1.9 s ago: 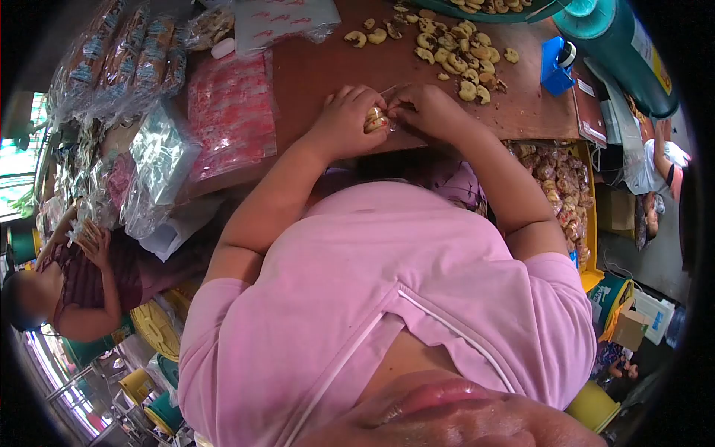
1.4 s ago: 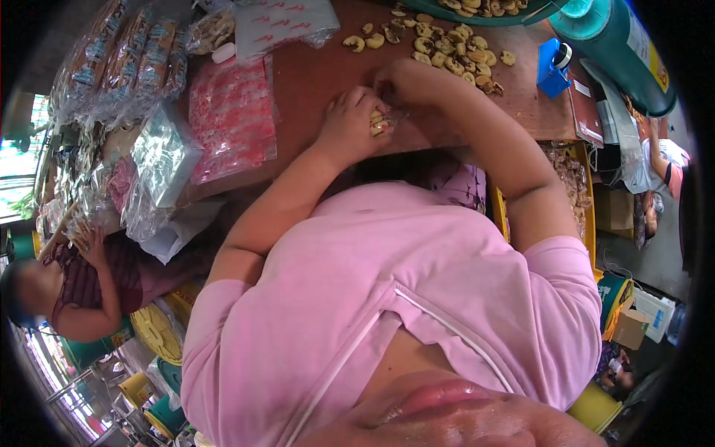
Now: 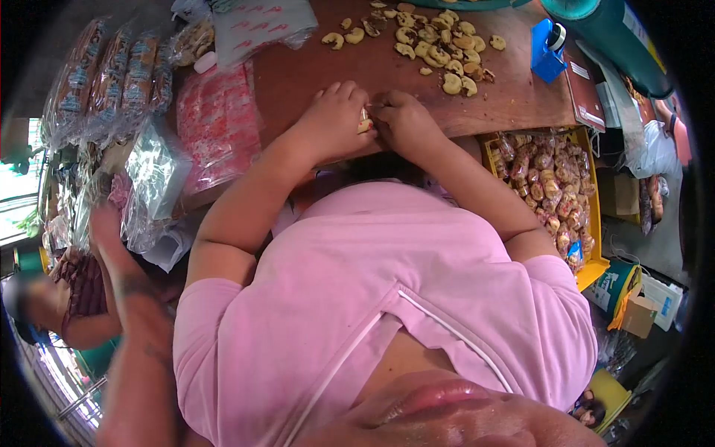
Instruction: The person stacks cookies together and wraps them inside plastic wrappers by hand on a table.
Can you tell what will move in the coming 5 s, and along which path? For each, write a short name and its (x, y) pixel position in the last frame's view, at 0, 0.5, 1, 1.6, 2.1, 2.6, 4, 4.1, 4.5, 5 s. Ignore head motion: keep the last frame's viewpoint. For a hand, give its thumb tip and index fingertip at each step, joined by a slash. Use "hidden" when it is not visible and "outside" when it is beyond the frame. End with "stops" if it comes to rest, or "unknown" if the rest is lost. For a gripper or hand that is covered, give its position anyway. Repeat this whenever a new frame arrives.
plastic-wrapped cookie stack: (365, 120) (356, 123) (364, 119) (406, 109) (420, 108) (440, 76) (425, 70) stops
piece of clear tape: hidden hidden hidden hidden hidden hidden hidden hidden (561, 41) (565, 57)
left hand: (369, 132)/(361, 102) (349, 140)/(359, 108) (329, 134)/(361, 117) (406, 138)/(427, 100) (426, 137)/(419, 104) (428, 50)/(438, 71) (395, 35)/(428, 59) (394, 37)/(427, 59) (398, 38)/(430, 61) (402, 39)/(431, 61)
right hand: (380, 125)/(372, 116) (382, 125)/(370, 111) (391, 122)/(381, 108) (515, 80)/(519, 63) (557, 51)/(556, 54) (557, 37)/(558, 44) (556, 47)/(562, 29) (557, 42)/(562, 29) (562, 44)/(563, 35) (568, 68)/(570, 65)

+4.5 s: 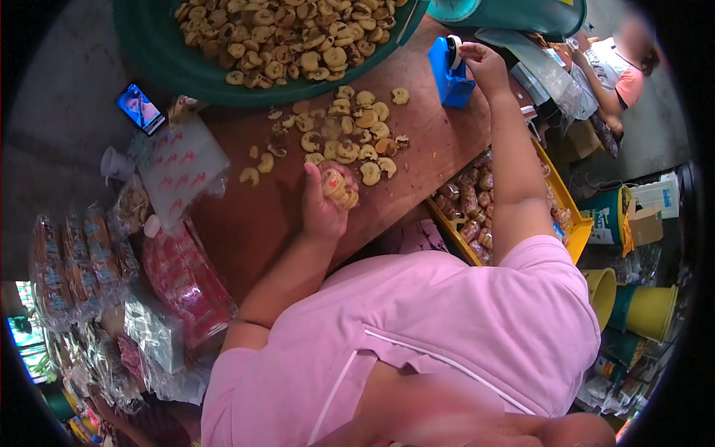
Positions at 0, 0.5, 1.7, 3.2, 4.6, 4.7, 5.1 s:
piece of clear tape: (460, 54) (470, 74) (475, 82) hidden hidden hidden hidden
left hand: (300, 166)/(337, 173) (303, 165)/(339, 173) (306, 166)/(344, 177) (299, 161)/(334, 160) (323, 177)/(324, 174) (322, 177)/(324, 174) (300, 171)/(304, 167)
right hand: (462, 56)/(460, 46) (477, 84)/(477, 80) (486, 73)/(463, 92) (337, 195)/(357, 187) (380, 128)/(379, 115) (368, 129)/(368, 119) (347, 167)/(347, 156)

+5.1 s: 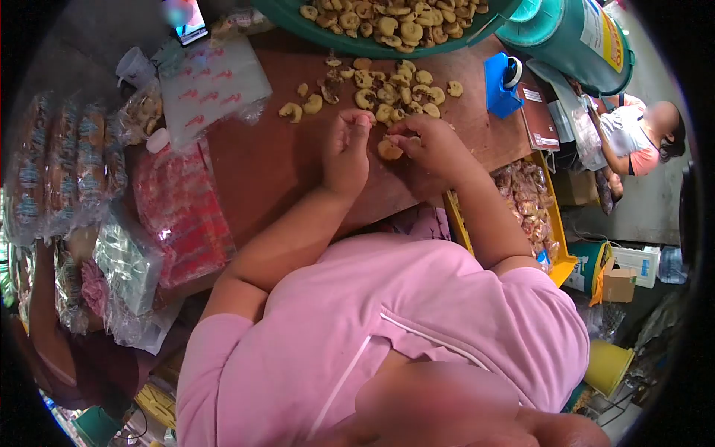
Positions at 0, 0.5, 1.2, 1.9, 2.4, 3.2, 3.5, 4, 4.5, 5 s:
stack of round cookies: (390, 149) (382, 152) (382, 152) (382, 152) (382, 152) (382, 152) (389, 156) (383, 133) (374, 143) (367, 142)
left hand: (365, 119)/(368, 117) (359, 116)/(365, 117) (358, 105)/(368, 94) (380, 117)/(375, 99) (378, 117)/(380, 104) (328, 103)/(349, 96) (328, 102)/(345, 99) (361, 115)/(379, 108) (353, 108)/(380, 117) (344, 106)/(373, 123)
right hand: (401, 133)/(402, 123) (403, 79)/(407, 69) (378, 121)/(383, 102) (380, 128)/(388, 102) (383, 136)/(392, 109) (410, 169)/(405, 146) (393, 166)/(385, 145) (377, 142)/(374, 115) (364, 162)/(363, 127) (418, 103)/(427, 81)

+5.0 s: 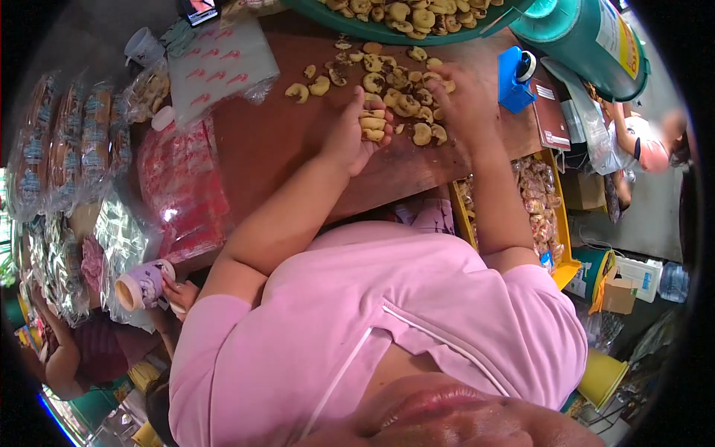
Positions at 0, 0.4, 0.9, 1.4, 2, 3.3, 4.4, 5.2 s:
stack of round cookies: (373, 125) (377, 128) (392, 135) (384, 133) (381, 124) (386, 151) (400, 135) (357, 160)
clear plastic wrapper with red print: hidden hidden hidden hidden hidden (189, 183) (353, 145) (355, 169)
left hand: (352, 88)/(380, 106) (356, 87)/(383, 108) (375, 95)/(403, 114) (360, 92)/(395, 115) (357, 86)/(390, 103) (211, 170)/(195, 161) (356, 166)/(344, 144) (355, 189)/(344, 131)
right hand: (427, 88)/(437, 67) (451, 82)/(457, 75) (404, 105)/(397, 94) (396, 128)/(393, 121) (431, 63)/(436, 57) (375, 172)/(385, 122) (387, 153)/(405, 108) (349, 181)/(365, 115)

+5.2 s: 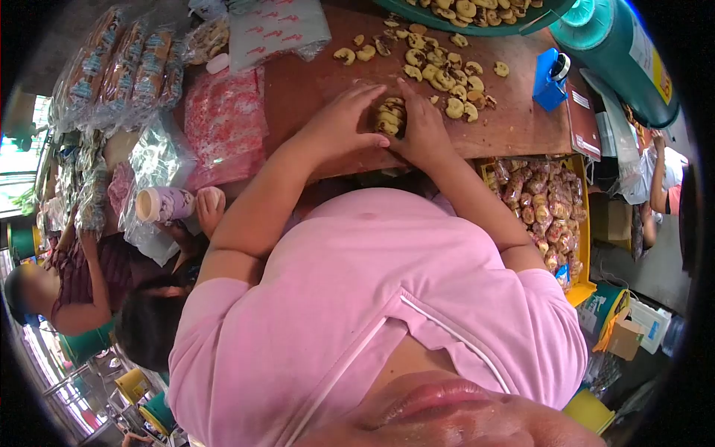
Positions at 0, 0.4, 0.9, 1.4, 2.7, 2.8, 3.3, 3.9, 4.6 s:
clear plastic wrapper with red print: (387, 125) (405, 127) (410, 124) (396, 119) (366, 109) (365, 107) (370, 94) (362, 98) (362, 100)
left hand: (384, 142)/(382, 90) (380, 135)/(397, 98) (373, 135)/(398, 102) (374, 140)/(395, 100) (349, 147)/(344, 134) (349, 149)/(342, 140) (358, 105)/(359, 99) (350, 130)/(351, 122) (355, 139)/(353, 128)
right hand: (380, 138)/(402, 79) (427, 168)/(417, 142) (438, 127)/(437, 123) (406, 115)/(403, 111) (366, 124)/(368, 116) (361, 120)/(364, 115) (368, 123)/(365, 108) (369, 114)/(373, 105) (367, 115)/(368, 110)

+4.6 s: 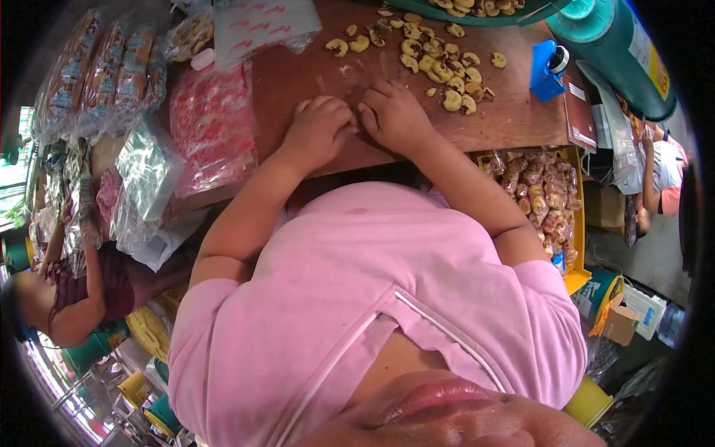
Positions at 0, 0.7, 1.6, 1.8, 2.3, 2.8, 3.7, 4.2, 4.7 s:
stack of round cookies: hidden hidden (369, 120) (372, 119) (365, 120) (365, 125) (365, 131) stops
clear plastic wrapper with red print: (357, 94) (374, 86) (380, 99) (386, 101) (382, 117) (389, 127) (382, 122) (376, 131) (374, 137)
left hand: (350, 135)/(347, 122) (352, 112)/(361, 94) (369, 136)/(359, 104) (364, 130)/(361, 102) (369, 125)/(363, 104) (378, 133)/(368, 111) (380, 139)/(370, 112) (375, 141)/(373, 116) (372, 147)/(372, 122)
right hand: (363, 110)/(364, 104) (362, 112)/(366, 96) (374, 140)/(374, 120) (380, 136)/(374, 117) (373, 137)/(371, 103) (397, 173)/(393, 144) (388, 134)/(384, 129) (393, 147)/(390, 130) (389, 144)/(382, 139)

